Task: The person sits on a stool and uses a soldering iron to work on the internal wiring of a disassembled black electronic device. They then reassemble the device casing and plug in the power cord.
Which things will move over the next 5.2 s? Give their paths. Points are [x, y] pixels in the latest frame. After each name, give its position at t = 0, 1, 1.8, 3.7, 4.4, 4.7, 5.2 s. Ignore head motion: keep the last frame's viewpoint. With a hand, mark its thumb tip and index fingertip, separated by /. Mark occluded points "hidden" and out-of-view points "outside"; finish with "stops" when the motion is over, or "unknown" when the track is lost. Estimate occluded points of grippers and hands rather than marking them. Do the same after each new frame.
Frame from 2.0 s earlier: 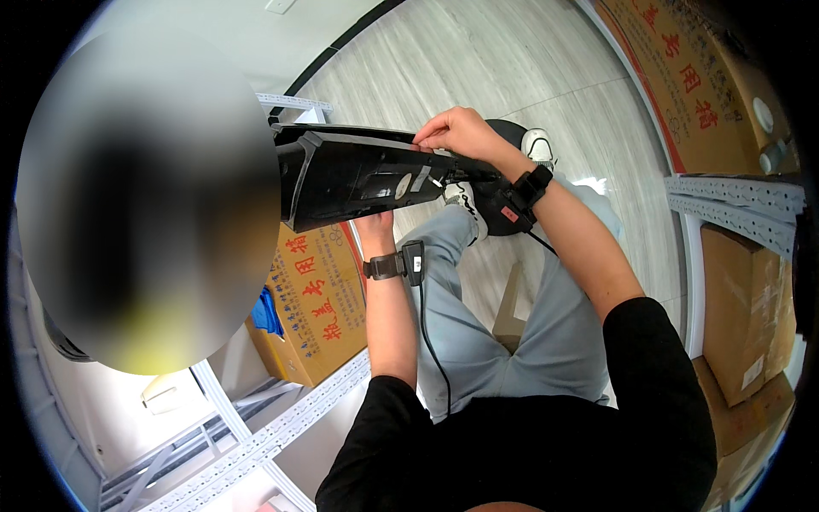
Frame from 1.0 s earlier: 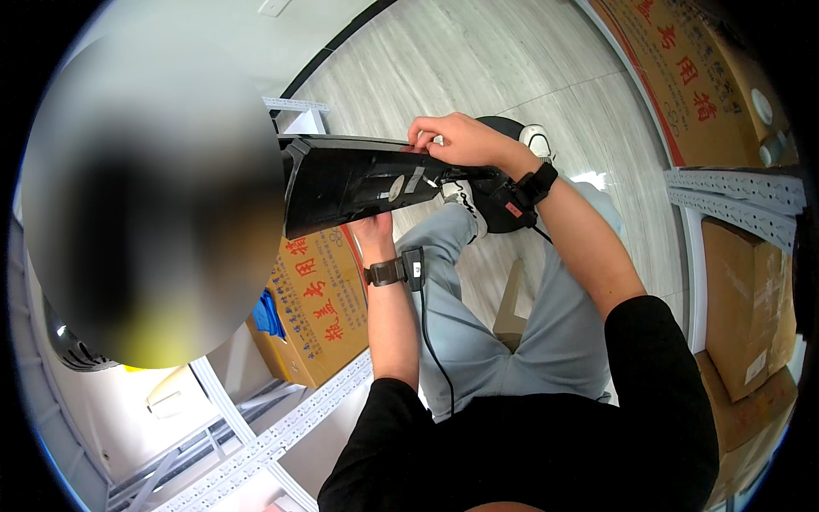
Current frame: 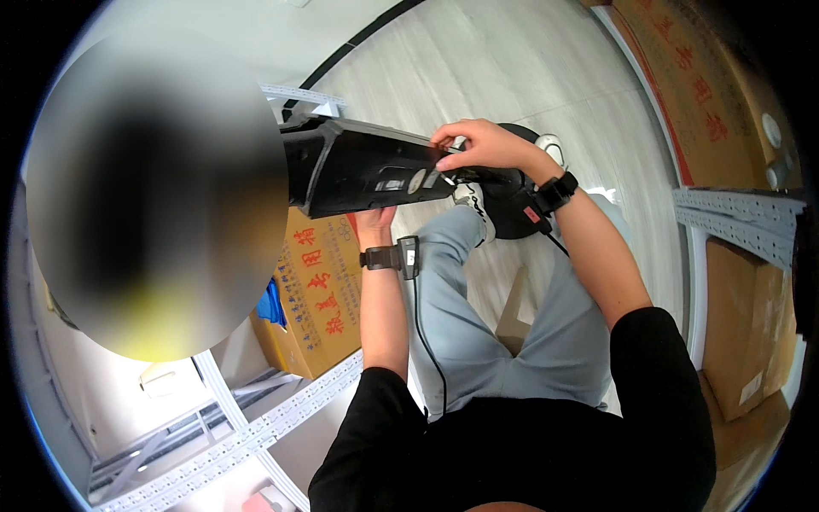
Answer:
black pedestal fan: [348, 166] [356, 168] [353, 165] [421, 106] [459, 78] [458, 82] [456, 69]
left hand: [361, 182]/[371, 160] [359, 186]/[375, 158] [328, 184]/[344, 140] [427, 181]/[425, 154] [430, 166]/[443, 153] [429, 168]/[444, 155] [463, 181]/[437, 146]
right hand: [441, 170]/[431, 149] [440, 128]/[435, 135] [435, 136]/[435, 153] [450, 118]/[450, 133] [475, 102]/[467, 119] [475, 100]/[467, 120] [470, 97]/[460, 112]

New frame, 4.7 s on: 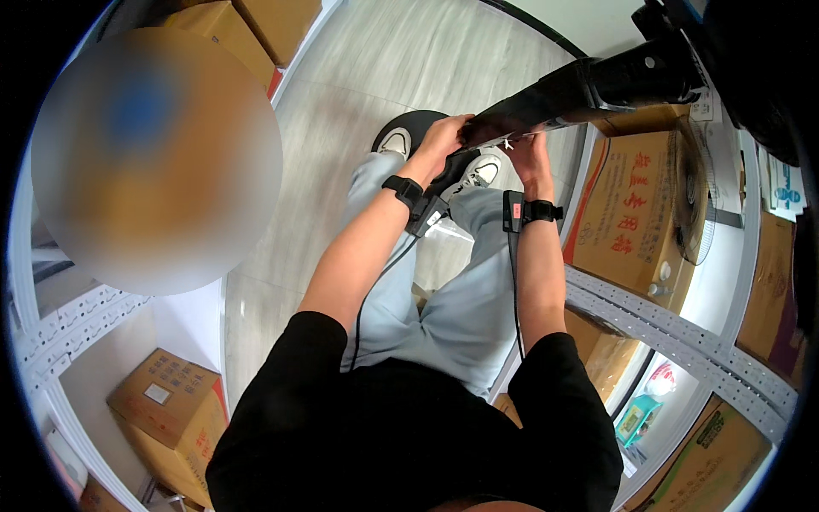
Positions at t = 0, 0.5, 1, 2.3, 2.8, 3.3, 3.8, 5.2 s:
black pedestal fan: [553, 100] [569, 98] [556, 92] [550, 88] [555, 93] [550, 83] [545, 92] [559, 95]
left hand: [465, 115]/[478, 118] [491, 150]/[488, 110] [491, 145]/[488, 104] [553, 109]/[541, 74] [555, 110]/[547, 75] [486, 85]/[471, 42] [125, 196]/[115, 202] [101, 223]/[102, 222]
right hand: [545, 117]/[509, 114] [550, 114]/[511, 106] [536, 121]/[529, 96] [536, 103]/[546, 77] [548, 112]/[554, 90] [553, 104]/[552, 91] [566, 101]/[565, 88] [581, 108]/[576, 97]

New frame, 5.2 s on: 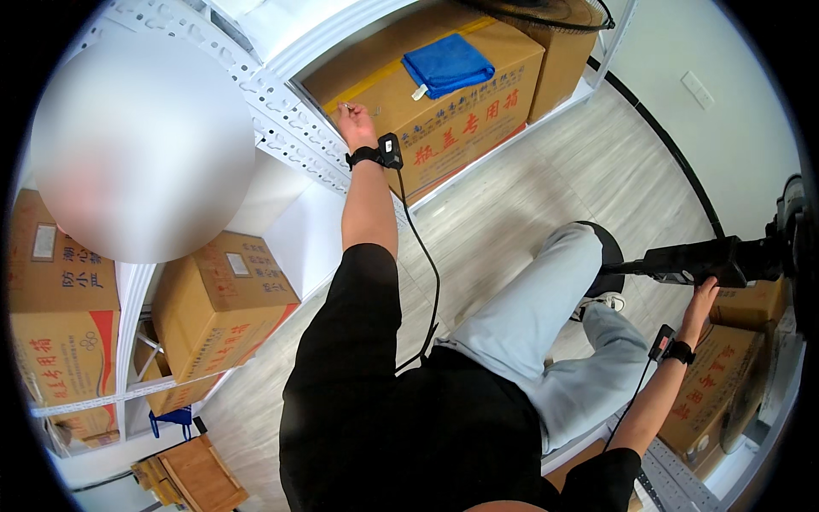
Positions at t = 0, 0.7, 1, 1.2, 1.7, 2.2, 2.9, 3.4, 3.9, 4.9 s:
left hand: [338, 105]/[342, 105] [368, 104]/[361, 120] [382, 105]/[373, 113] [374, 110]/[370, 114] [373, 112]/[372, 112] [350, 97]/[358, 104] [343, 95]/[348, 98] [368, 103]/[369, 105] [377, 99]/[372, 97] [373, 118]/[365, 120]

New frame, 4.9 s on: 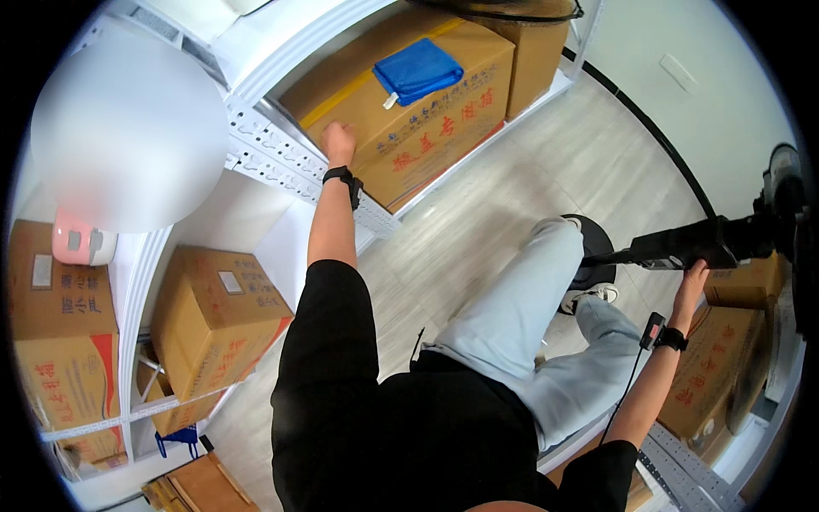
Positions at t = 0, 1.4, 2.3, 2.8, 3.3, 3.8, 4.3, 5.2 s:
black pedestal fan: [694, 244] [707, 253] [712, 251] stops
gray-handled screwdriver: hidden [698, 441] [698, 439] [676, 399] [642, 353] [648, 359] [669, 361] [689, 330]
small metal screws: hidden hidden hidden hidden [646, 253] [656, 262] [672, 246] hidden
left hand: [353, 126]/[345, 128] [653, 218]/[663, 207] [619, 201]/[627, 204] [647, 229]/[648, 233] [656, 238]/[654, 245] [662, 253]/[657, 260] [668, 238]/[667, 243] [684, 254]/[684, 218]
right hand: [701, 258]/[697, 252] [702, 368]/[702, 363] [692, 434]/[692, 428] [645, 390]/[660, 375] [612, 361]/[625, 350] [621, 363]/[635, 355] [645, 349]/[655, 346] [668, 317]/[676, 319]

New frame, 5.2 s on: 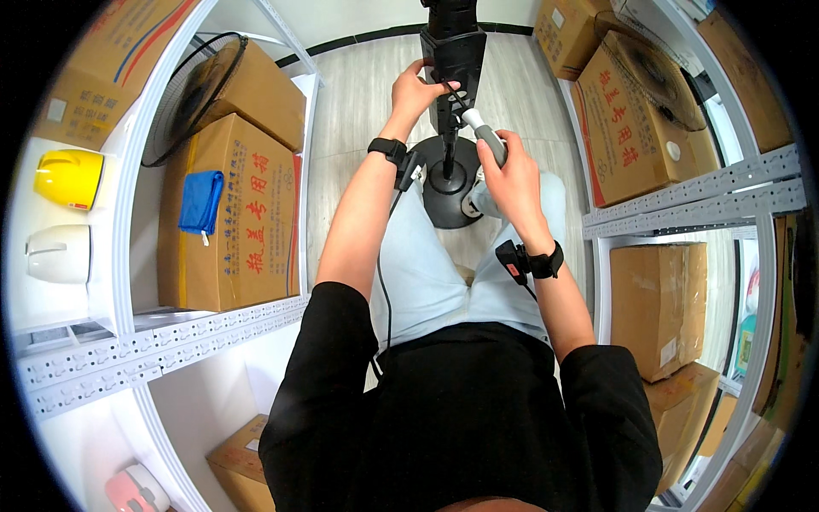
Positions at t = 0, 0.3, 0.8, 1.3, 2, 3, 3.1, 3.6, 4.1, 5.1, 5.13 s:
gray-handled screwdriver: [484, 132] [478, 134] [482, 134] [478, 134] [481, 131] [480, 134] [480, 134] [481, 131] [486, 137] [500, 186] [499, 186]
left hand: [458, 87]/[433, 68] [459, 88]/[435, 69] [463, 88]/[434, 63] [459, 88]/[435, 68] [460, 88]/[431, 65] [458, 88]/[435, 68] [458, 89]/[435, 69] [458, 88]/[429, 65] [458, 90]/[434, 63] [440, 132]/[449, 140] [440, 132]/[449, 140]
right hand: [483, 143]/[499, 134] [485, 138]/[489, 137] [483, 137]/[493, 130] [484, 135]/[491, 133] [489, 133]/[492, 134] [490, 130]/[480, 135] [483, 132]/[481, 134] [471, 141]/[482, 129] [495, 125]/[481, 133] [496, 189]/[493, 185] [495, 188]/[493, 185]

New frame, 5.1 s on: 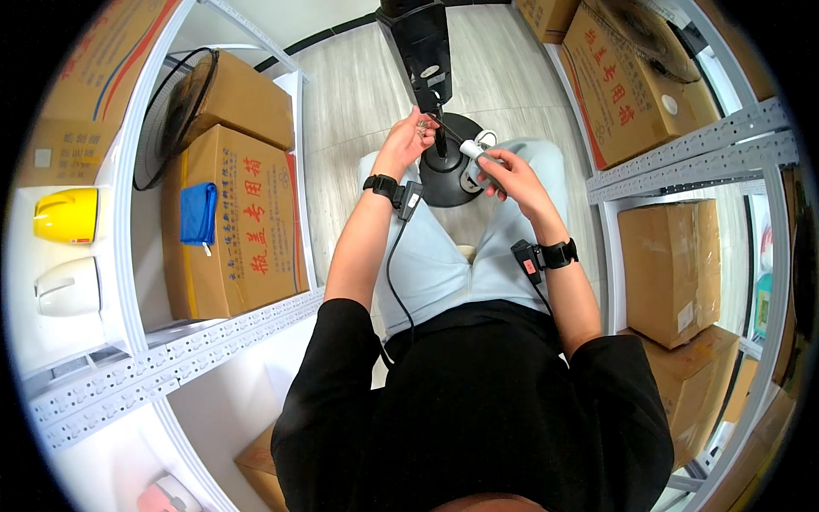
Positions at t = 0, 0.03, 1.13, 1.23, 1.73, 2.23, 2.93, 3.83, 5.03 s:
gray-handled screwdriver: [481, 157] [479, 157] [488, 158] [488, 158] [488, 157] [489, 160] [501, 165] [487, 149] [478, 138]
small metal screws: [422, 125] [420, 125] [426, 128] [426, 128] [424, 126] [436, 121] [448, 129] hidden hidden
left hand: [419, 111]/[429, 118] [419, 111]/[429, 117] [421, 106]/[433, 117] [421, 106]/[434, 117] [426, 112]/[438, 110] [429, 114]/[438, 116] [449, 124]/[453, 126] [445, 107]/[450, 107] [447, 108]/[454, 108]
right hand: [480, 161]/[479, 157] [480, 161]/[478, 157] [487, 161]/[487, 158] [487, 161]/[487, 158] [487, 162]/[488, 159] [487, 164]/[487, 163] [497, 175]/[504, 161] [482, 151]/[486, 146] [479, 139]/[480, 139]

